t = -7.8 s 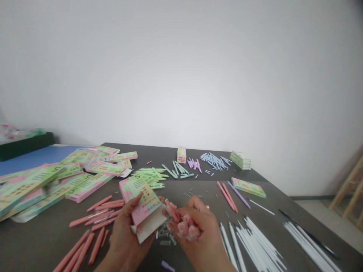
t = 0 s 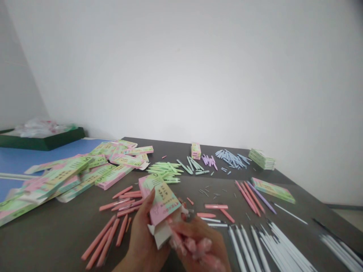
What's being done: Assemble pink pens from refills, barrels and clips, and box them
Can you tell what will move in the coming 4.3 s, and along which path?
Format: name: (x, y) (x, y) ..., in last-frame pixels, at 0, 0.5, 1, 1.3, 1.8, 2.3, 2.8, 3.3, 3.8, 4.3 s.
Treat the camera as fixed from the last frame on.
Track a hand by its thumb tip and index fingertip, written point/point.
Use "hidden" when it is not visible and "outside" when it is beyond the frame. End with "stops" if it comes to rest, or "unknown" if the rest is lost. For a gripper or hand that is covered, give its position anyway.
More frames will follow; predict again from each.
pink and green pen box: (160, 204) (152, 197) (151, 199) (154, 201) (151, 199) (155, 200) (158, 201) (155, 198) (152, 196) (158, 201)
bunch of pink pens: hidden hidden (180, 247) (162, 263) (177, 247) (169, 251) (215, 222) (218, 219) (219, 236) (184, 249)

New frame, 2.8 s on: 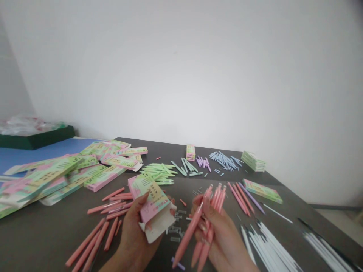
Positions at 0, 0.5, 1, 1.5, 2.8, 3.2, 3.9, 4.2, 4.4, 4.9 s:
pink and green pen box: (151, 202) (147, 200) (144, 198) (150, 203) (153, 203) (152, 204) (153, 204) (153, 205) (152, 204) (149, 203)
bunch of pink pens: (205, 223) (209, 220) (209, 237) (175, 251) (161, 247) (206, 220) (206, 217) (219, 225) (207, 230) (180, 240)
left hand: (154, 196)/(160, 193) (150, 194)/(157, 191) (145, 190)/(151, 187) (153, 196)/(160, 198) (158, 200)/(164, 196) (154, 196)/(158, 193) (155, 196)/(160, 193) (155, 196)/(159, 192) (154, 195)/(158, 193) (152, 194)/(158, 192)
right hand: (207, 200)/(196, 205) (190, 213)/(191, 211) (189, 227)/(187, 224) (165, 250)/(160, 234) (160, 248)/(158, 222) (193, 209)/(186, 209) (210, 202)/(198, 207) (221, 221)/(213, 217) unknown

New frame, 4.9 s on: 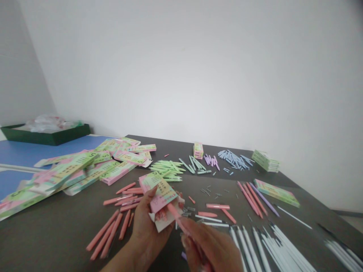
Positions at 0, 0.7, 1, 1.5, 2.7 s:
bunch of pink pens: (192, 236) (184, 238) (202, 230) (230, 234) (187, 228)
left hand: (162, 189)/(168, 188) (168, 194)/(174, 196) (167, 192)/(172, 190) (164, 191)/(168, 188) (168, 194)/(170, 195)
right hand: (191, 242)/(179, 225) (179, 230)/(173, 222) (185, 229)/(189, 212) (261, 229)/(238, 229) (183, 229)/(178, 215)

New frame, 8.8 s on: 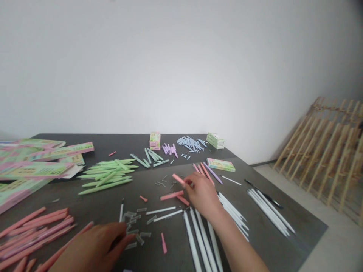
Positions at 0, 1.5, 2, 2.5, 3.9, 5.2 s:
short pink pen barrel: (180, 181) (186, 191) stops
small pink pen plunger: (164, 243) hidden hidden (163, 215) (141, 227) (141, 233)
left hand: (130, 234)/(121, 253) outside (115, 234)/(117, 244) (120, 254)/(132, 249) (128, 239)/(130, 246) (131, 241)/(138, 248)
right hand: (185, 186)/(183, 188) (165, 248)/(162, 234) (172, 216)/(166, 221) (162, 211)/(157, 215) (157, 221)/(144, 226) (148, 228)/(140, 235)

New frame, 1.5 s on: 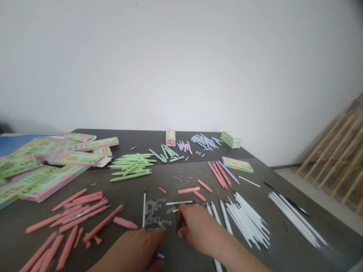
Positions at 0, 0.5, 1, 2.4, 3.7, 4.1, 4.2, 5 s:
small pink pen plunger: hidden hidden (183, 206) (168, 212) (167, 218) (168, 218) (168, 218) (183, 215)
clear plastic pen clip: hidden hidden hidden (158, 217) (164, 220) (163, 221) (165, 220) (154, 231)
left hand: (156, 260)/(160, 263) (143, 216)/(145, 225) (147, 233)/(156, 231) (155, 221)/(156, 227) (159, 223)/(165, 230) (157, 228)/(166, 232) (157, 228)/(165, 232) (146, 229)/(148, 238)
right hand: (184, 235)/(181, 223) (191, 208)/(185, 211) (182, 202)/(177, 205) (180, 209)/(170, 211) (173, 214)/(167, 219) (171, 215)/(168, 221) (171, 216)/(168, 222) (189, 212)/(186, 217)

